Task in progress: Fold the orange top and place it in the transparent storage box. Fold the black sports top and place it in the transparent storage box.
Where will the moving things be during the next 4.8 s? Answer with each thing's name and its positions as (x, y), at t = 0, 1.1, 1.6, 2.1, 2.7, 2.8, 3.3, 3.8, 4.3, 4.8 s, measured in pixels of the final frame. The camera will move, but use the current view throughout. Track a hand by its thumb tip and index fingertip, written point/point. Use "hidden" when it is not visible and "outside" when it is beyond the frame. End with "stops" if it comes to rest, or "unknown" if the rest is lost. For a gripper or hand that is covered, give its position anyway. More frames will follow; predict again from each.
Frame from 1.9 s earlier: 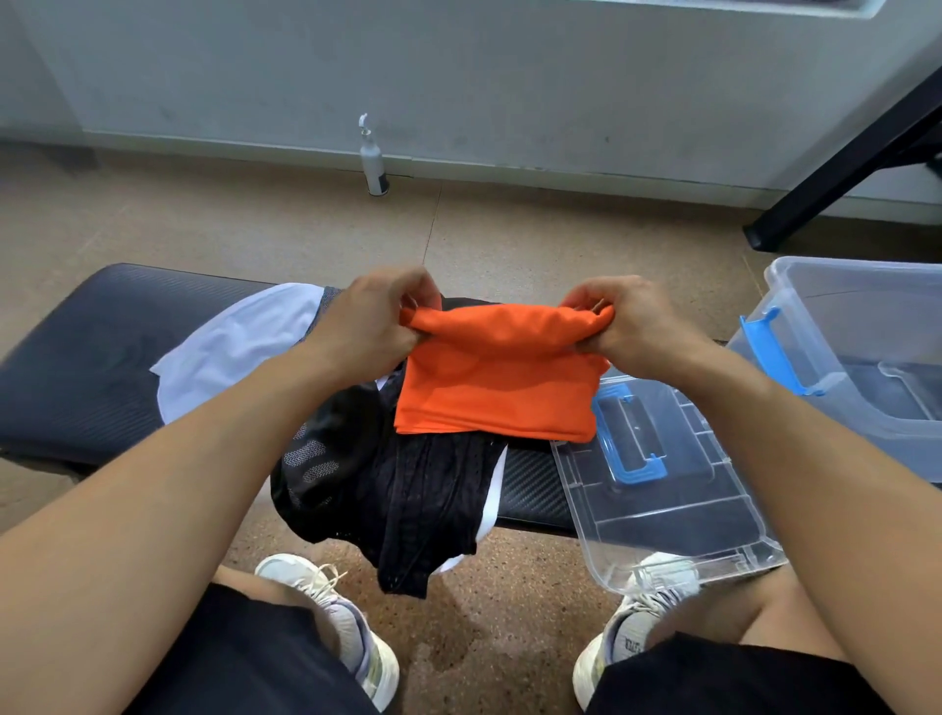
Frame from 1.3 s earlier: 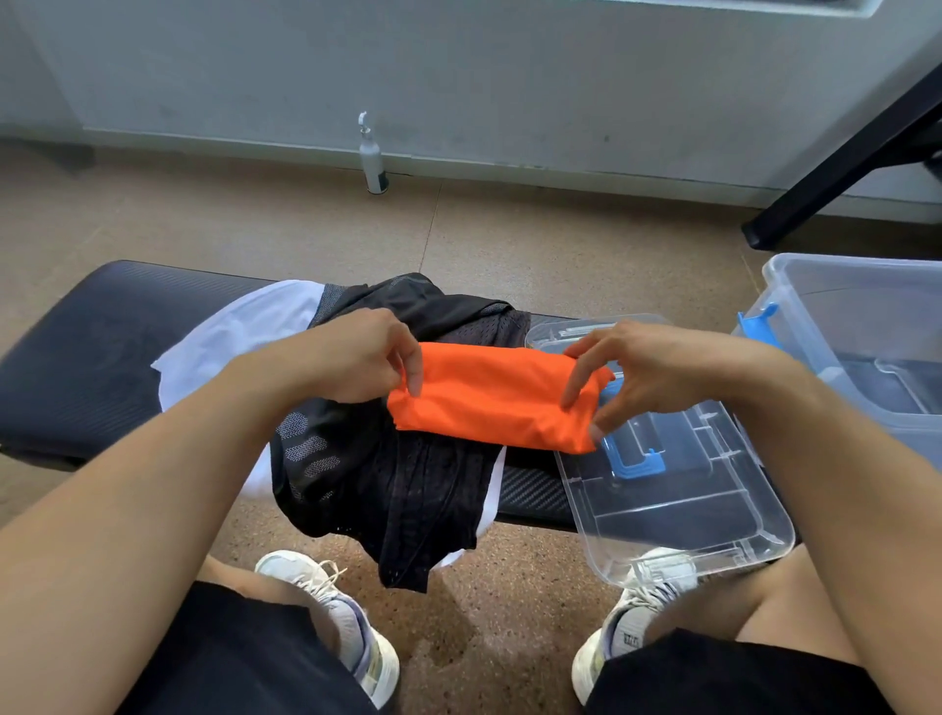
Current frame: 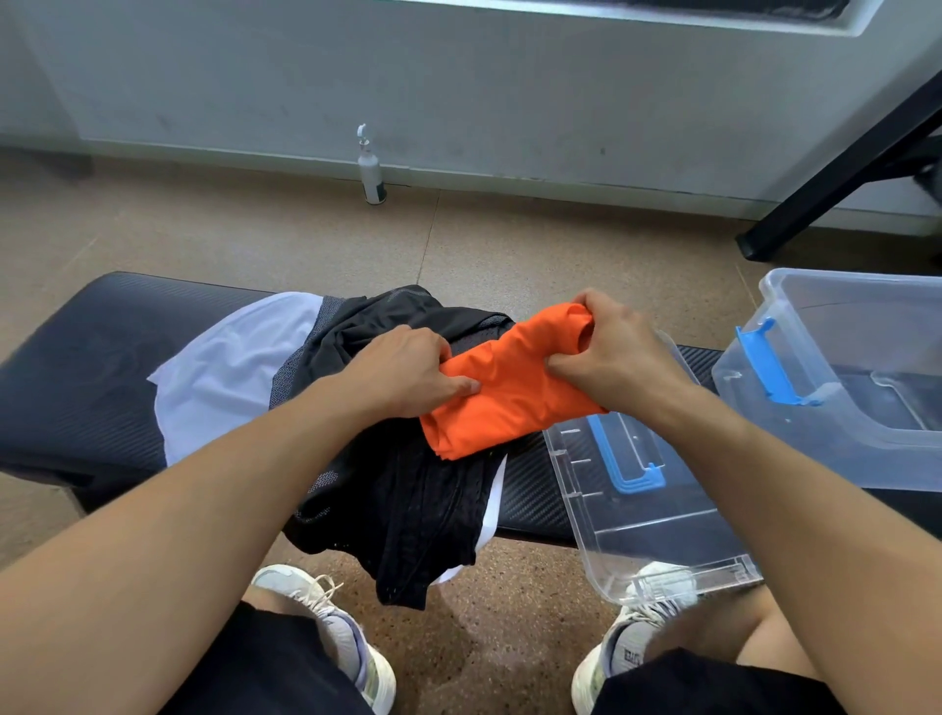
orange top: (512, 380) (520, 373) (511, 361) (909, 274) (885, 413) (855, 432) (844, 422) (828, 440) (817, 418) (817, 418)
black sports top with gray pattern: (386, 332) (386, 332) (386, 332) (386, 332) (386, 332) (386, 332) (386, 332) (386, 332) (386, 332) (362, 401)
left hand: (481, 378)/(432, 384) (497, 340)/(472, 288) (506, 323)/(484, 338) (825, 224)/(779, 236) (823, 345)/(768, 280) (828, 350)/(774, 277) (839, 362)/(810, 308) (841, 374)/(812, 305) (579, 355)/(568, 283) (404, 344)/(391, 307)
right hand: (551, 359)/(563, 319) (524, 382)/(515, 340) (519, 375)/(508, 338) (846, 294)/(835, 228) (860, 417)/(816, 387) (838, 426)/(793, 401) (826, 397)/(819, 368) (796, 407)/(764, 379) (725, 211)/(714, 188) (494, 376)/(487, 339)

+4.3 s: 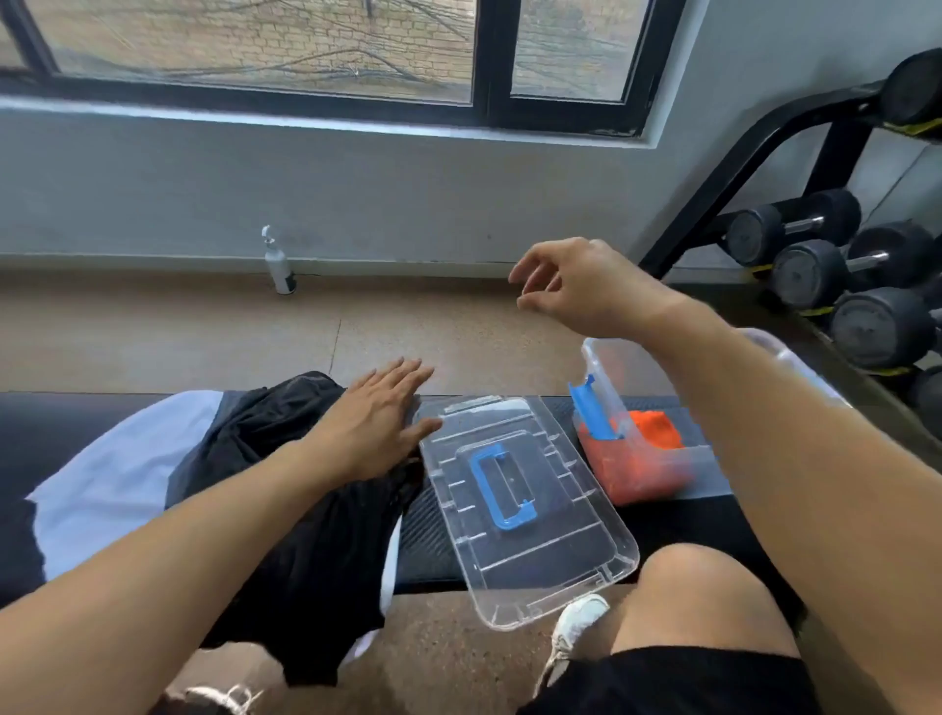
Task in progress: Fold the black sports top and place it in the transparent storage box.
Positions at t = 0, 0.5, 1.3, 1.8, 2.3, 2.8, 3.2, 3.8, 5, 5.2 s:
black sports top with gray pattern: (258, 435) (275, 495) (330, 471) (392, 474) (397, 475) (406, 410) (375, 474) (408, 497) (427, 452) (431, 491)
left hand: (443, 416)/(432, 358) (300, 427)/(287, 394) (335, 369)/(338, 367) (322, 464)/(297, 448) (318, 425)/(280, 431) (283, 368)/(283, 358) (298, 410)/(272, 428) (304, 380)/(300, 349) (340, 467)/(303, 498) (334, 424)/(315, 442)
right hand: (518, 300)/(511, 284) (382, 444)/(375, 412) (387, 377)/(393, 370) (456, 427)/(445, 402) (406, 430)/(431, 373) (459, 329)/(450, 313) (325, 551)/(319, 527) (430, 421)/(405, 397) (389, 503)/(400, 484) (365, 468)/(380, 457)

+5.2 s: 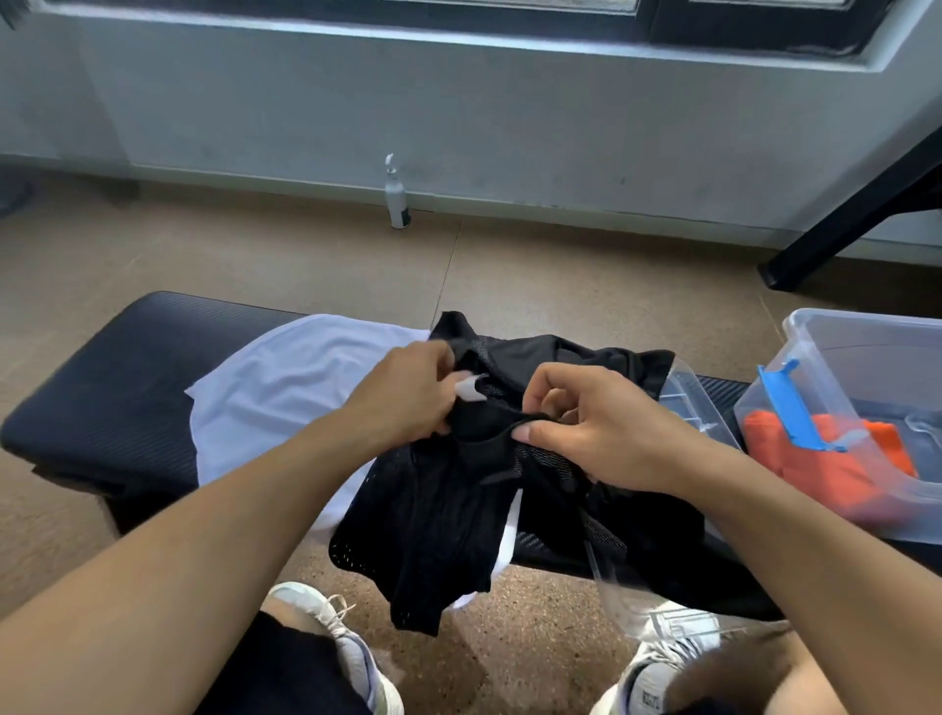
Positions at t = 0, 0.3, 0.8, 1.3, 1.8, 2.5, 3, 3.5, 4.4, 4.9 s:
black sports top with gray pattern: (545, 457) (582, 448) (593, 425) (573, 367) (636, 345) (558, 378) (552, 484) (549, 496) (485, 496) (508, 370)
left hand: (470, 371)/(449, 388) (457, 335)/(429, 353) (480, 394)/(465, 389) (444, 306)/(408, 306) (383, 44)/(413, 35) (425, 172)/(415, 165) (420, 392)/(414, 388) (436, 449)/(436, 417) (375, 254)/(380, 254) (399, 35)/(399, 39)
right hand: (511, 430)/(531, 421) (546, 380)/(554, 356) (589, 345)/(603, 336) (655, 255)/(659, 280) outside/(796, 13) (731, 115)/(724, 129) (643, 407)/(645, 410) (585, 483)/(587, 418) (646, 369)/(629, 342) (686, 150)/(646, 156)

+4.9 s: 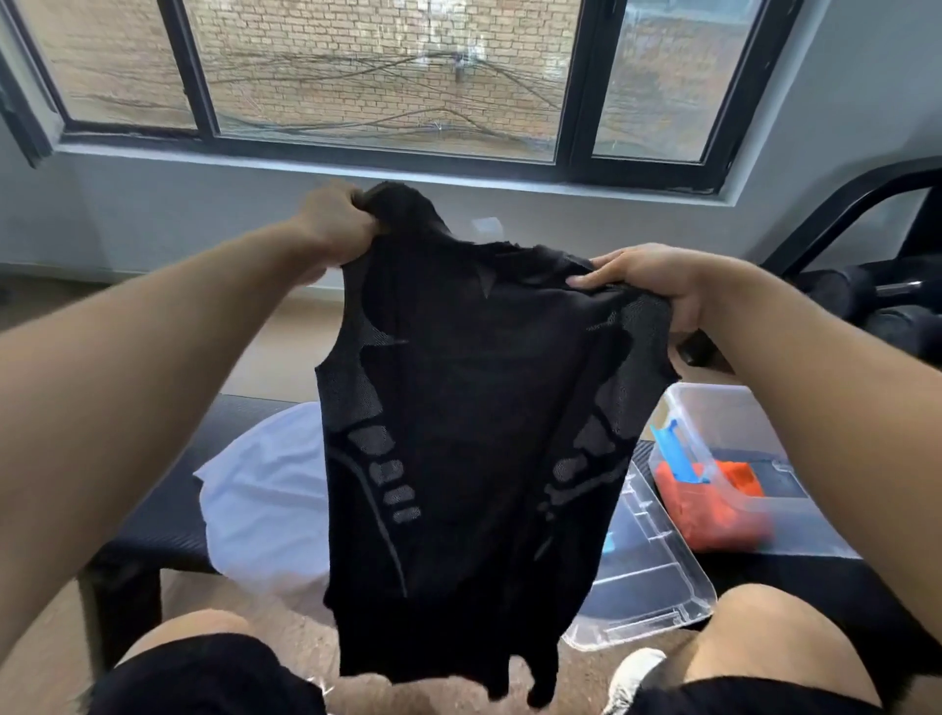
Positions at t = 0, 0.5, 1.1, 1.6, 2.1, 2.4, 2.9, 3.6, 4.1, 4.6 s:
black sports top with gray pattern: (471, 435) (484, 423) (464, 520) (483, 539) (480, 540) (478, 536) (479, 531) (445, 518) (441, 525) (450, 514)
left hand: (393, 224)/(391, 223) (395, 200)/(395, 193) (366, 521)/(348, 488) (394, 469)/(389, 457) (404, 420)/(377, 404) (384, 426)/(383, 408) (401, 426)/(393, 417) (342, 394)/(338, 389) (343, 402)/(337, 400) (393, 377)/(385, 391)
right hand: (569, 293)/(548, 295) (581, 233)/(594, 228) (566, 562)/(566, 537) (550, 451)/(548, 441) (549, 468)/(582, 470) (554, 450)/(580, 444) (558, 427)/(573, 432) (566, 418)/(565, 412) (551, 418)/(563, 416) (550, 409)/(552, 400)

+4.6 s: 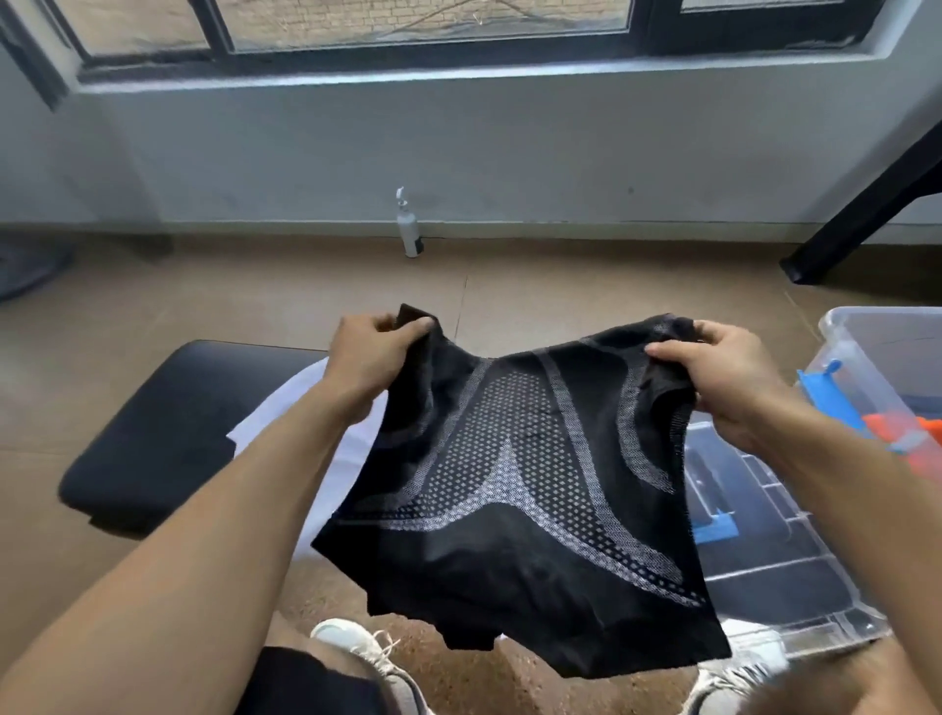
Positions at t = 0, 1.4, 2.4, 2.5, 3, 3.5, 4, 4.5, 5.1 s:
black sports top with gray pattern: (515, 486) (542, 515) (538, 487) (543, 512) (548, 462) (556, 459) (543, 416) (536, 472) (531, 480)
left hand: (434, 319)/(426, 336) (493, 382)/(528, 330) (493, 459)/(482, 420) (521, 458)/(502, 399) (495, 328)/(492, 308) (500, 281)/(486, 269) (496, 296)/(498, 289) (467, 420)/(466, 415) (479, 420)/(452, 430)
right hand: (644, 352)/(648, 340) (559, 395)/(567, 394) (672, 302)/(669, 302) (703, 293)/(695, 293) (723, 248)/(725, 254) (675, 257)/(674, 248) (635, 293)/(636, 289) (616, 458)/(617, 441) (587, 493)/(605, 488)

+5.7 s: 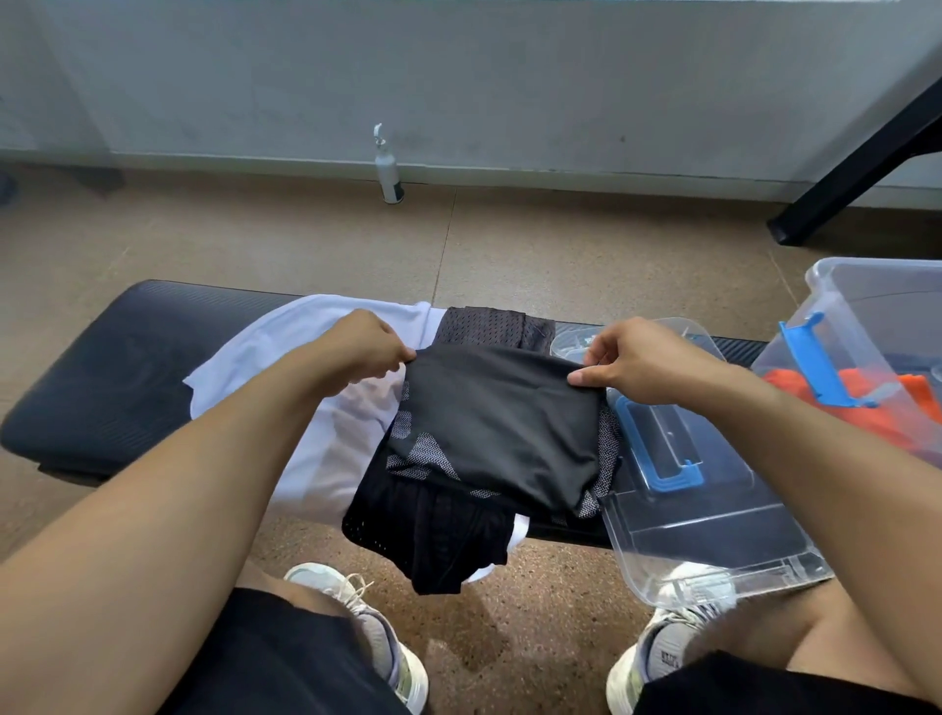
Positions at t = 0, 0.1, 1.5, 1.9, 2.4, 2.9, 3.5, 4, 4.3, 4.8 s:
black sports top with gray pattern: (503, 427) (503, 426) (533, 372) (527, 417) (532, 414) (530, 421) (535, 414) (529, 424) (528, 424) (530, 409)
left hand: (414, 354)/(408, 365) (413, 357)/(408, 364) (466, 389)/(462, 366) (461, 365)/(442, 336) (476, 360)/(455, 355) (474, 391)/(480, 324) (505, 355)/(493, 364) (482, 370)/(474, 332) (486, 372)/(453, 342) (453, 350)/(444, 336)
right hand: (563, 380)/(588, 380) (560, 381)/(585, 377) (617, 401)/(614, 384) (582, 375)/(584, 339) (565, 380)/(584, 357) (585, 414)/(577, 383) (562, 377)/(569, 365) (569, 390)/(576, 352) (569, 384)/(588, 339) (587, 372)/(601, 355)

